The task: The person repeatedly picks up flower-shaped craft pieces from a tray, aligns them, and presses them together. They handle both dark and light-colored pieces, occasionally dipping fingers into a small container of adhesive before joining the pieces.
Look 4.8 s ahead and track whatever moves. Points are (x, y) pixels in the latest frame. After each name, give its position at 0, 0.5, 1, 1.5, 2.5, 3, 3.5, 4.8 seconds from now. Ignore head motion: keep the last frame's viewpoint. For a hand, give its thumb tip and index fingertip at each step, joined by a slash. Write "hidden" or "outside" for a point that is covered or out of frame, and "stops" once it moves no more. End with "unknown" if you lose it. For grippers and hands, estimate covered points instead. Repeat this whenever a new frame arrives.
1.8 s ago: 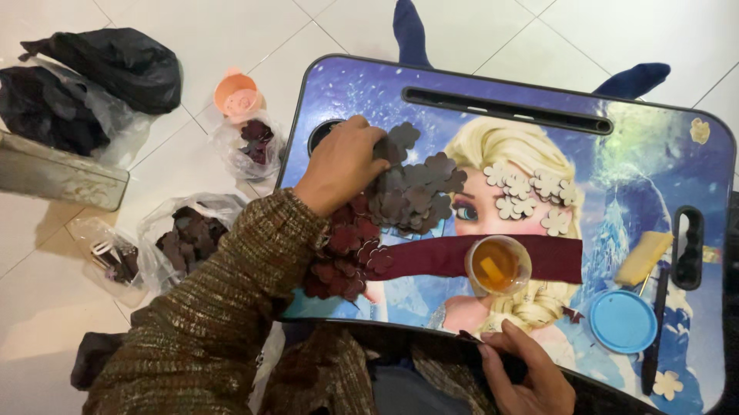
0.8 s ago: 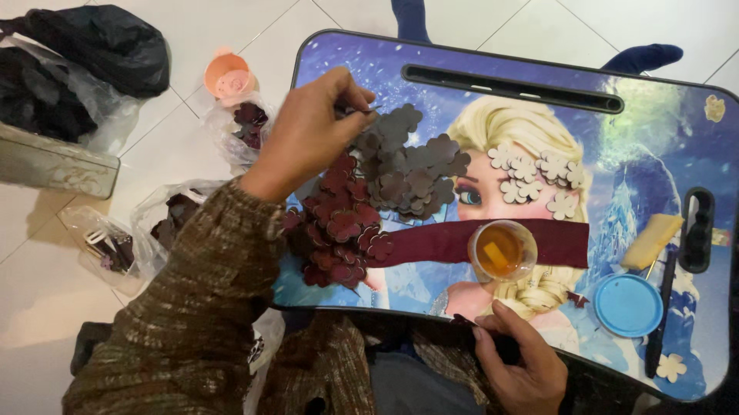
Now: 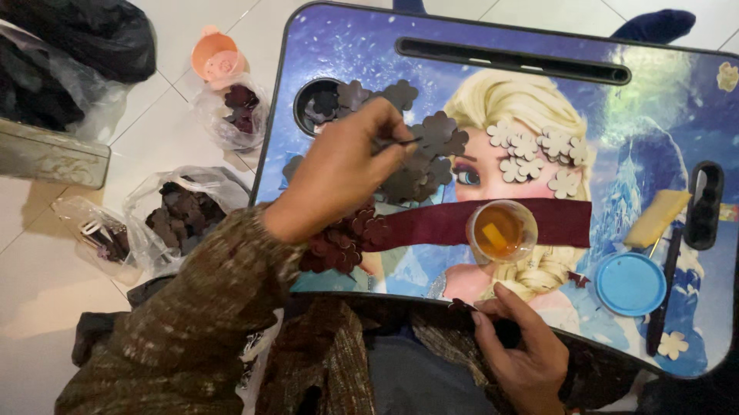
maroon flower cutout with white back: (462, 304) (477, 309) (456, 319) (442, 329) (437, 331) (439, 330) (443, 326) (444, 315)
dark brown flower cutout: (404, 141) (435, 294) (436, 312) (436, 324) (435, 329) (438, 328) (443, 323) (443, 311)
left hand: (412, 146)/(399, 136) (435, 290)/(448, 276) (417, 280)/(450, 291) (419, 288)/(452, 290) (432, 338)/(441, 270) (434, 342)/(438, 272) (427, 326)/(422, 257) (428, 313)/(420, 247)
right hand: (480, 314)/(506, 285) (497, 316)/(515, 273) (474, 328)/(496, 277) (459, 336)/(473, 274) (452, 339)/(467, 271) (453, 342)/(476, 277) (455, 334)/(482, 268) (458, 324)/(498, 261)

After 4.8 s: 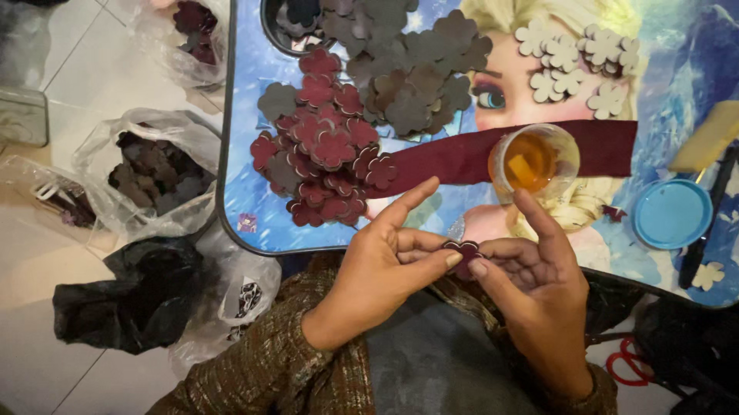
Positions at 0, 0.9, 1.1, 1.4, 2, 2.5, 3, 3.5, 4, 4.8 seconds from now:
maroon flower cutout with white back: (464, 257) (462, 258) (469, 273) (476, 264) (473, 268) (454, 244) (442, 267) hidden hidden hidden
dark brown flower cutout: (463, 254) (461, 256) (468, 271) (475, 261) (472, 267) (453, 240) (442, 264) hidden hidden hidden
maroon flower cutout with white back: (567, 82) (567, 82) (567, 82) (567, 82) (567, 82) (567, 82) (567, 82) (567, 82) (567, 82) (584, 83)
left hand: (449, 257)/(432, 183) (452, 266)/(436, 180) (454, 274)/(439, 181) (449, 267)/(428, 179) (460, 282)/(449, 188) (438, 259)/(428, 178) (429, 258)/(437, 202) (349, 179)/(334, 124) (362, 83)/(355, 43) (426, 139)/(427, 93)
right hand: (480, 266)/(524, 193) (477, 267)/(511, 200) (486, 269)/(503, 205) (496, 261)/(527, 201) (483, 274)/(518, 209) (462, 260)/(504, 188) (449, 281)/(514, 234) (458, 272)/(540, 197) (538, 234)/(602, 181) (601, 78)/outside

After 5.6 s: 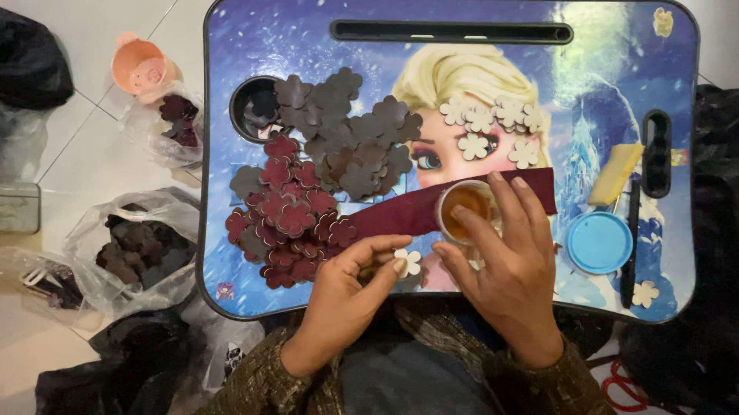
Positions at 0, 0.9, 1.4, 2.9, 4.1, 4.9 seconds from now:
maroon flower cutout with white back: (406, 262) (419, 263) (426, 274) (448, 288) (454, 291) (446, 309)
dark brown flower cutout: hidden hidden hidden hidden (414, 245) (427, 303)
left hand: (401, 267)/(404, 242) (405, 269)/(407, 231) (410, 284)/(415, 236) (358, 180)/(351, 160) (403, 262)/(397, 244) (410, 296)/(424, 260)
right hand: (438, 247)/(463, 211) (457, 308)/(463, 279) (446, 298)/(428, 275) (462, 294)/(486, 265) (473, 301)/(502, 261) (464, 307)/(483, 249)

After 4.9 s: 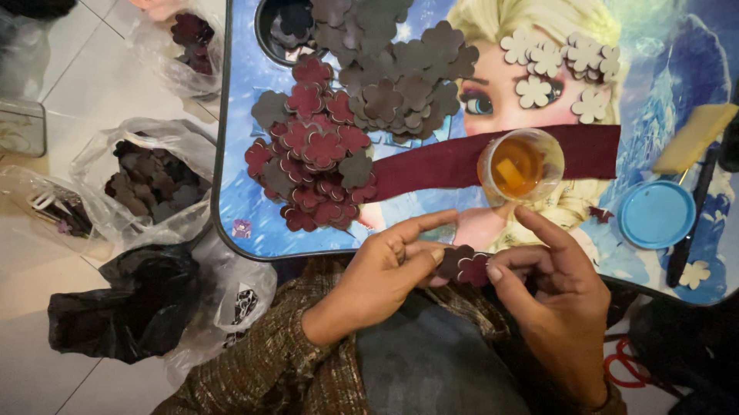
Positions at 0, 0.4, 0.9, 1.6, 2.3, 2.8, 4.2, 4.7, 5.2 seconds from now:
maroon flower cutout with white back: (473, 270) (463, 264) (459, 261) (454, 261) (459, 260) (457, 263) hidden hidden hidden
maroon flower cutout with white back: (532, 91) (532, 91) (532, 91) (532, 91) (532, 91) (532, 91) (532, 91) (532, 90) (471, 237)
left hand: (436, 253)/(454, 218) (435, 251)/(445, 207) (443, 258)/(443, 206) (443, 264)/(439, 204) (435, 250)/(433, 204) (447, 268)/(440, 207) (391, 107)/(388, 65) (441, 196)/(441, 155) (462, 226)/(473, 190)
right hand: (494, 270)/(523, 211) (480, 267)/(509, 210) (476, 264)/(509, 209) (478, 270)/(501, 218) (476, 266)/(502, 214) (476, 268)/(498, 216) (556, 202)/(596, 161) (537, 107)/(560, 25) (484, 254)/(494, 233)

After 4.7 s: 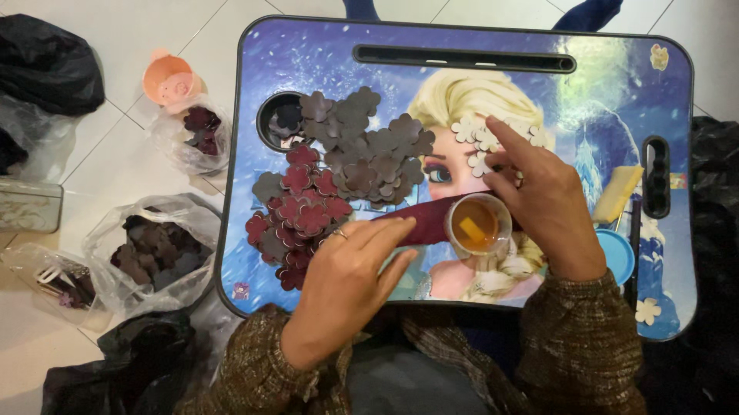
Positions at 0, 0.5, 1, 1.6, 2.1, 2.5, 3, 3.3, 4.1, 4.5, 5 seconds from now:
maroon flower cutout with white back: (482, 164) (447, 290) (426, 289) (423, 281) (434, 277) (442, 288) (439, 290) (444, 296) (455, 290) (446, 282) (442, 283)
left hand: (412, 255)/(409, 222) (437, 280)/(445, 247) (418, 282)/(413, 240) (416, 282)/(419, 247) (417, 280)/(422, 239) (426, 291)/(432, 247) (422, 289)/(425, 243) (424, 293)/(427, 246) (381, 231)/(386, 213) (320, 103)/(305, 77) (369, 107)/(371, 94)
right hand: (488, 176)/(493, 117) (459, 305)/(463, 285) (451, 258)/(477, 221) (463, 280)/(490, 250) (493, 330)/(507, 303) (465, 306)/(450, 286) (464, 311)/(445, 289) (476, 299)/(479, 277) (471, 295)/(493, 266) (459, 288)/(472, 259) (456, 287)/(469, 259)

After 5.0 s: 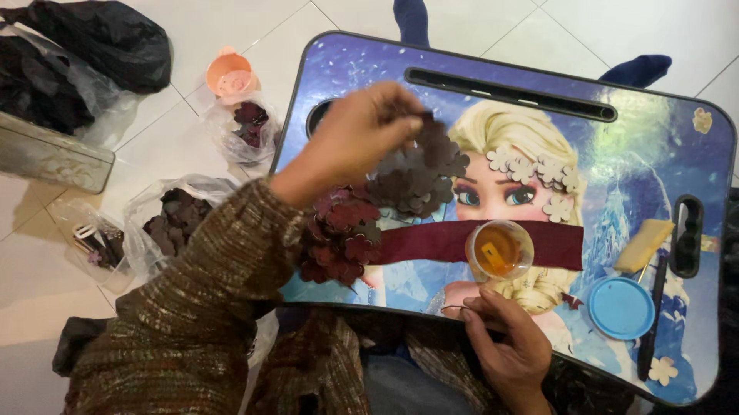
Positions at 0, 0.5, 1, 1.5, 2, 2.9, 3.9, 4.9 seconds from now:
maroon flower cutout with white back: (455, 309) (453, 310) (415, 280) (419, 214) (468, 289) (475, 331) (459, 316) (448, 315)
dark brown flower cutout: hidden hidden hidden (389, 147) (406, 244) (420, 283) (448, 301) (444, 312)
left hand: (416, 127)/(418, 115) (405, 165)/(406, 155) (400, 169)/(402, 161) (387, 152)/(394, 139) (393, 246)/(402, 227) (427, 294)/(429, 257) (429, 296)/(452, 290) (423, 297)/(449, 308)
right hand: (469, 315)/(487, 288) (468, 316)/(487, 292) (427, 279)/(430, 249) (432, 212)/(437, 179) (482, 291)/(524, 249) (492, 333)/(526, 288) (477, 321)/(519, 276) (465, 315)/(507, 269)

